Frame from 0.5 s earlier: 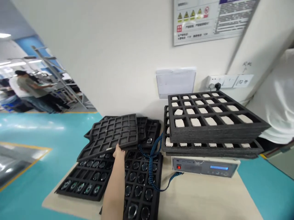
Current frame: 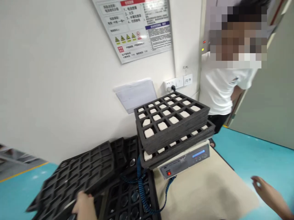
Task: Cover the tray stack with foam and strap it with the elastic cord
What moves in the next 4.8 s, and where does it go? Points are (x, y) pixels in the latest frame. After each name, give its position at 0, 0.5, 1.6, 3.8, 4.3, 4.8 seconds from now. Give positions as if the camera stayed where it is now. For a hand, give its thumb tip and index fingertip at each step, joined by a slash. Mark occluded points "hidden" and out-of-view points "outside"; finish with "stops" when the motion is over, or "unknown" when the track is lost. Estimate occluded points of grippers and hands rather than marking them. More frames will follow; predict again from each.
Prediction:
black foam tray used as a cover: (71, 144) (46, 37) (157, 120) (170, 113) stops
blue and black elastic cord with hook: (141, 185) (141, 185) (141, 185) (141, 185) (141, 185) (139, 178)
right hand: (255, 181)/(255, 180) (244, 107)/(242, 106) unknown

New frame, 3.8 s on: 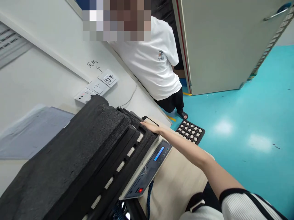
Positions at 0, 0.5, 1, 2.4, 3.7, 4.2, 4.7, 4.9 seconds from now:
blue and black elastic cord with hook: (119, 210) (119, 210) (113, 217) (109, 204) outside outside outside outside

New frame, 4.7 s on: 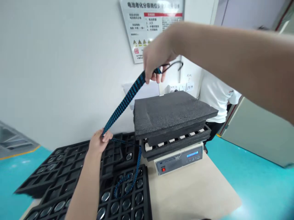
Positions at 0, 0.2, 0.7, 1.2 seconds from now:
blue and black elastic cord with hook: (119, 111) (131, 103) (177, 58) (205, 81)
left hand: (105, 127)/(103, 137) (113, 113)/(108, 122) unknown
right hand: (146, 70)/(156, 79) (169, 79)/(170, 83) (216, 37)/(219, 49) (212, 70)/(218, 72)

